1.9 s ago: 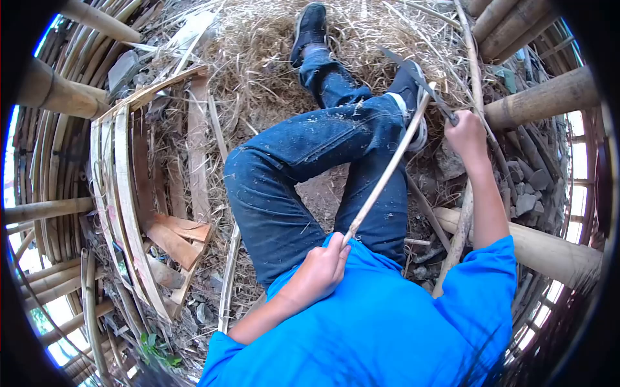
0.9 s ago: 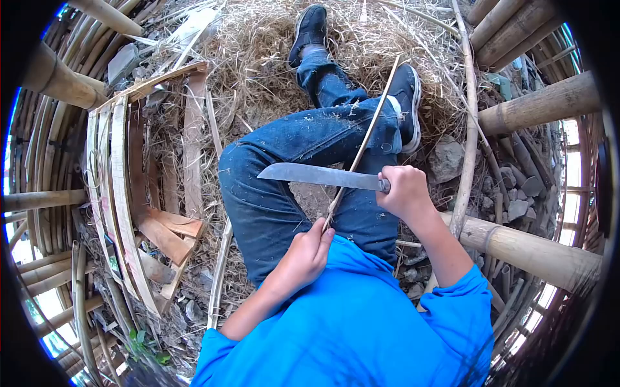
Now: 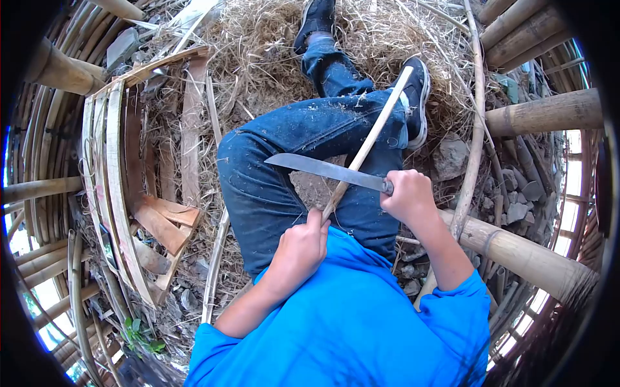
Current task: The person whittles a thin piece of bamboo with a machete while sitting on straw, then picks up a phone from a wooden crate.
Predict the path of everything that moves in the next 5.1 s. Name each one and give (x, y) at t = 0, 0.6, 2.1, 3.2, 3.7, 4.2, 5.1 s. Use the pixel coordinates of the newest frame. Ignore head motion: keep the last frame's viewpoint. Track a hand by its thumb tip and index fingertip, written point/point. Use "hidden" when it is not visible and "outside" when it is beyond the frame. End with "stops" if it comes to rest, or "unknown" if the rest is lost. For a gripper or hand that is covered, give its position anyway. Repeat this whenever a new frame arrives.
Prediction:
steel machete: (334, 172) (384, 103) (336, 167) (348, 161) (348, 174) (422, 117) (317, 151)
thin bamboo strip: (363, 151) (383, 149) (372, 150) (373, 156) (373, 159) (383, 174) (328, 153)
left hand: (328, 221)/(318, 218) (337, 228)/(324, 229) (324, 227)/(324, 246) (326, 221)/(321, 246) (327, 228)/(324, 247) (337, 237)/(333, 255) (309, 211)/(306, 229)
right hand: (386, 187)/(389, 185) (421, 149)/(424, 150) (389, 187)/(393, 185) (387, 191)/(394, 192) (394, 192)/(405, 198) (433, 149)/(435, 153) (365, 148)/(370, 149)

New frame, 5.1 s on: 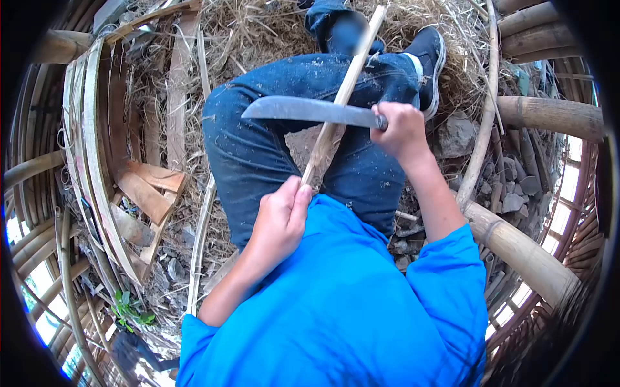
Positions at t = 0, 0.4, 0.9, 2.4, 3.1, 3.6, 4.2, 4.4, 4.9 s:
steel machete: (320, 111) (396, 23) (303, 122) (446, 106) (381, 80) (380, 96) (344, 139) (359, 114) (359, 90)
thin bamboo strip: (335, 114) (359, 80) (364, 81) (361, 67) (280, 41) outside outside outside outside
left hand: (309, 181)/(303, 201) (309, 174)/(309, 193) (313, 173)/(303, 184) (303, 162)/(295, 180) (251, 170)/(258, 205) (179, 260)/(220, 268) (231, 29)/(259, 109) (272, 10)/(302, 42) (302, 24)/(314, 30)
right hand: (375, 112)/(380, 114) (435, 72)/(437, 72) (373, 146)/(376, 139) (438, 114)/(436, 126) (360, 139)/(366, 155) (347, 178)/(357, 191) (281, 229)/(299, 228) (279, 205)/(301, 206) (270, 161)/(291, 162)

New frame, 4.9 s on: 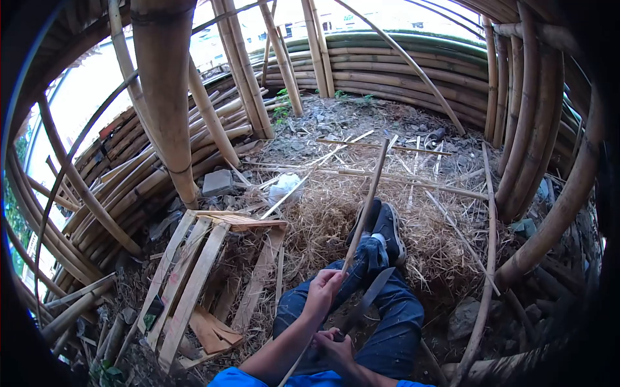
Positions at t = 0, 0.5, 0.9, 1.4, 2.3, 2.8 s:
steel machete: (366, 302) (374, 306) (375, 312) (386, 314) (377, 324) (364, 326)
thin bamboo strip: (351, 253) (354, 298) (354, 304) (364, 312) (315, 360) (319, 357)
left hand: (339, 272)/(344, 274) outside outside outside (195, 304)/(194, 295) (156, 316)/(147, 294)
right hand: (315, 333)/(326, 336) (328, 326)/(339, 332) (329, 329)/(341, 333) (338, 332)/(346, 337) (337, 336)/(346, 342) (327, 342)/(337, 348)

